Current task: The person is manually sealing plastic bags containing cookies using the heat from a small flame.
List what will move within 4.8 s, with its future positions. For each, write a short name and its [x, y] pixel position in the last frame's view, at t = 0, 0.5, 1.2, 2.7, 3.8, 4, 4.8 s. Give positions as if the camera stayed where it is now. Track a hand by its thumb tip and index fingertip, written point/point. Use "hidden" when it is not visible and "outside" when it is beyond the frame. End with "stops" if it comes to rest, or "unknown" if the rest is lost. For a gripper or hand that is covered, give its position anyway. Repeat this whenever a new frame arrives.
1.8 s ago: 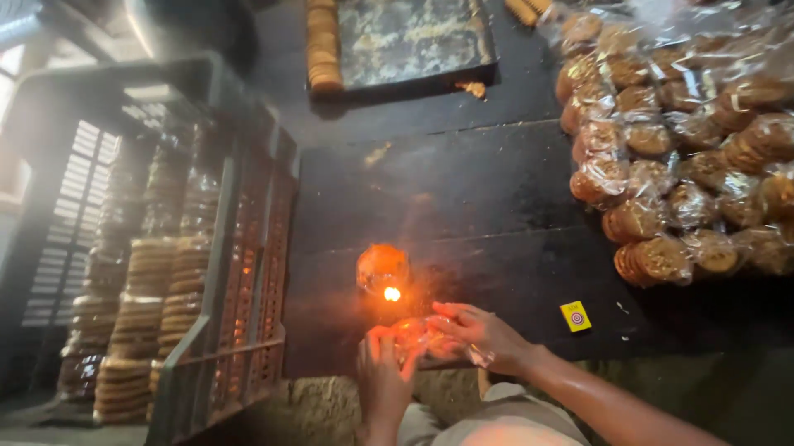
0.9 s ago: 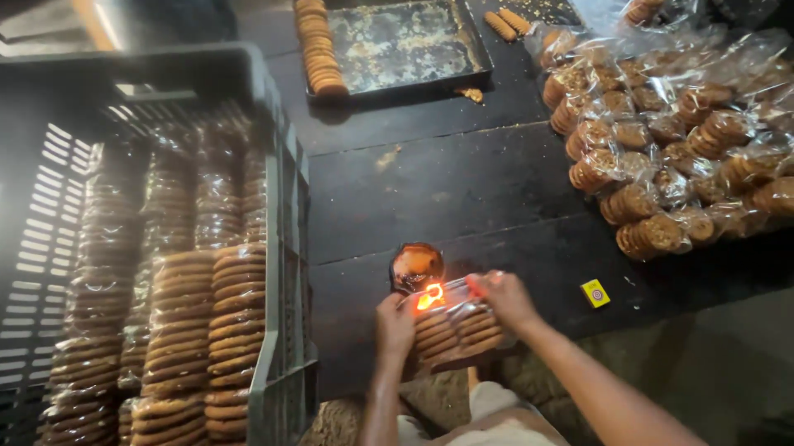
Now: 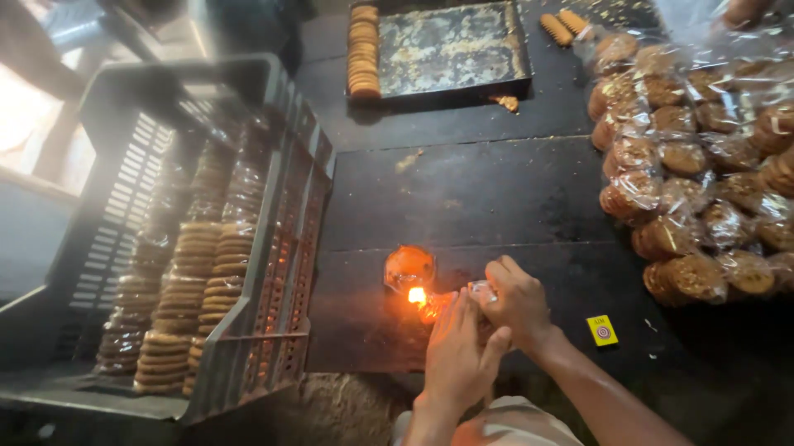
clear bag of cookies: [457, 310] [409, 368] [420, 359] [414, 380] [398, 380] [403, 394] [438, 350]
left hand: [507, 332]/[469, 291] [355, 331]/[404, 330] [433, 369]/[418, 323] [407, 344]/[407, 337] [389, 338]/[389, 310] [397, 346]/[400, 350] [419, 308]/[421, 320]
right hand: [480, 285]/[494, 283] [453, 331]/[460, 334] [438, 356]/[421, 327] [413, 371]/[404, 344] [414, 352]/[407, 348] [405, 355]/[401, 349] [430, 303]/[428, 311]

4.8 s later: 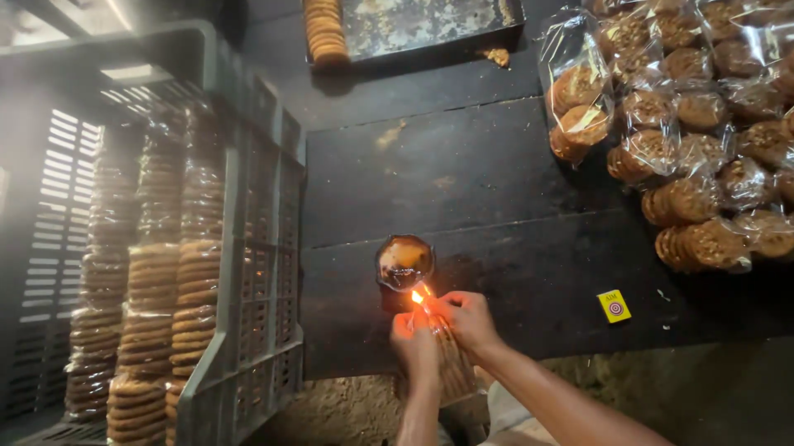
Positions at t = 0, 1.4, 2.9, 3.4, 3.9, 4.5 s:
clear bag of cookies: [447, 353] [444, 370] hidden hidden hidden [138, 231]
clear bag of cookies: [578, 109] [578, 109] [578, 109] [553, 123] [541, 93] [420, 358]
left hand: [421, 307]/[424, 319] [426, 336]/[426, 327] unknown
right hand: [432, 303]/[431, 312] [459, 350]/[439, 333] [377, 224]/[373, 184] [536, 63]/[556, 29] [517, 58]/[525, 66] [417, 361]/[395, 312]

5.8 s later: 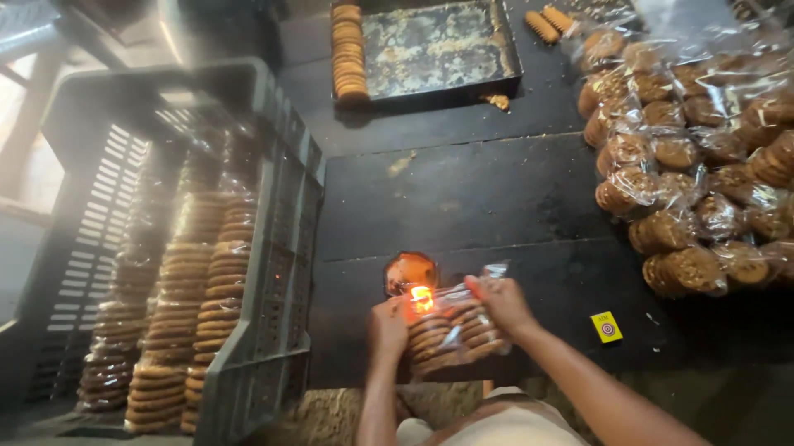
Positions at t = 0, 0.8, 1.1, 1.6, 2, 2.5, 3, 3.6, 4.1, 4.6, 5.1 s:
clear bag of cookies: [454, 332] [434, 340] [464, 348] [408, 391] [292, 422] [336, 407] [401, 385] [361, 405] [402, 419] [451, 403] [385, 427]
left hand: [405, 298]/[406, 306] [508, 391]/[470, 323] [491, 370]/[468, 320] [450, 392]/[388, 318] [356, 396]/[344, 351] [374, 397]/[359, 325] [434, 398]/[448, 351] [384, 368]/[393, 352] [409, 365]/[415, 365] [421, 354]/[430, 342] [407, 346]/[402, 326]
right hand: [469, 283]/[480, 306] [492, 311]/[500, 314] [490, 308]/[494, 308] [415, 338]/[428, 334] [360, 356]/[352, 318] [386, 352]/[366, 348] [438, 330]/[435, 338] [412, 363]/[399, 340] [423, 363]/[417, 357] [450, 355]/[438, 353] [409, 377]/[400, 371]

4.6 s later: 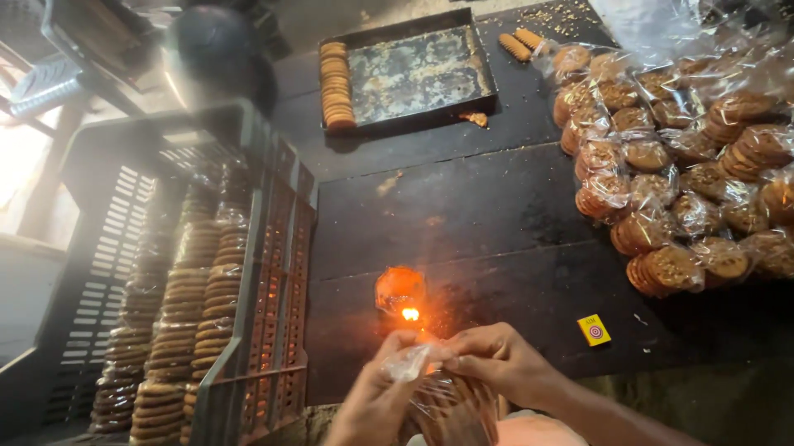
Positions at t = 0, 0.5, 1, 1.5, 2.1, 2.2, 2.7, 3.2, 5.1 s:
clear bag of cookies: [447, 399] [404, 418] [422, 428] [460, 401] [450, 396] [437, 398] [389, 420] [442, 396] hidden
left hand: [422, 363]/[430, 351] [409, 357]/[404, 339] [417, 376]/[421, 383] [434, 347]/[434, 353] [425, 360]/[416, 353] [422, 375]/[409, 358] [368, 387]/[368, 358] [422, 360]/[429, 352] unknown
right hand: [452, 365]/[440, 364] [412, 386]/[403, 382] [431, 376]/[421, 382] [442, 359]/[443, 365] [439, 345]/[447, 351] [435, 363]/[438, 363] [395, 423]/[399, 366] [449, 382]/[442, 354] [556, 197]/[559, 193]

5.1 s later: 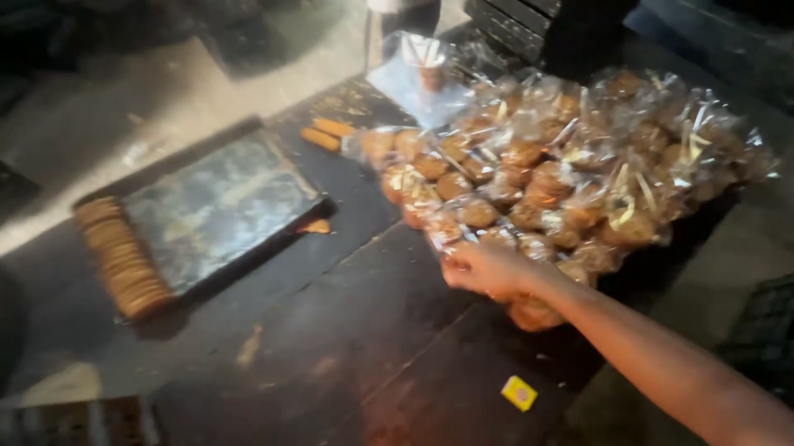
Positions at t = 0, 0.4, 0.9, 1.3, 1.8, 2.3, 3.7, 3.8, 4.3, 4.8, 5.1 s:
clear bag of cookies: [411, 196] [411, 196] [422, 195] [410, 176] [294, 370] outside outside outside outside outside outside
right hand: [453, 283]/[452, 274] [410, 155]/[410, 148] [401, 180]/[399, 169] [397, 168]/[383, 158] [292, 335]/[241, 282] outside outside outside outside outside outside

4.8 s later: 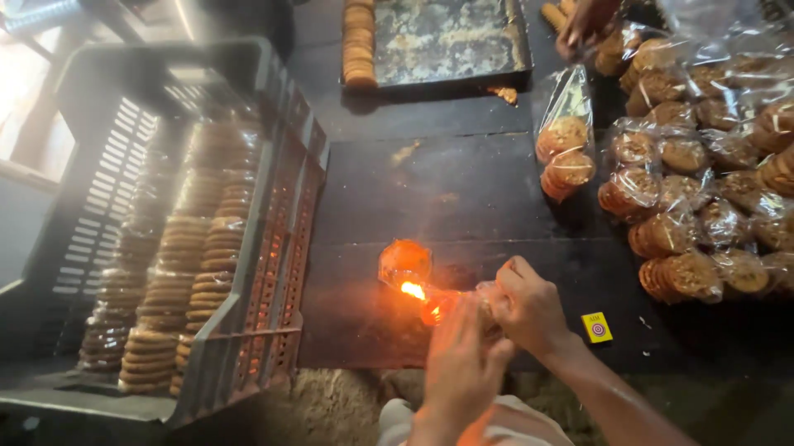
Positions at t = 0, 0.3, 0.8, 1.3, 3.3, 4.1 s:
clear bag of cookies: [464, 312] [453, 320] [407, 365] [406, 346] [468, 348] [389, 363]
left hand: [493, 337]/[462, 294] [481, 344]/[458, 307] [415, 415]/[355, 307] [418, 359]/[400, 303] [439, 360]/[447, 369] [341, 317]/[353, 320]
right hand: [500, 291]/[502, 286] [480, 296]/[485, 293] [429, 346]/[438, 346] [430, 332]/[416, 296] [484, 324]/[473, 324] [429, 349]/[417, 339]

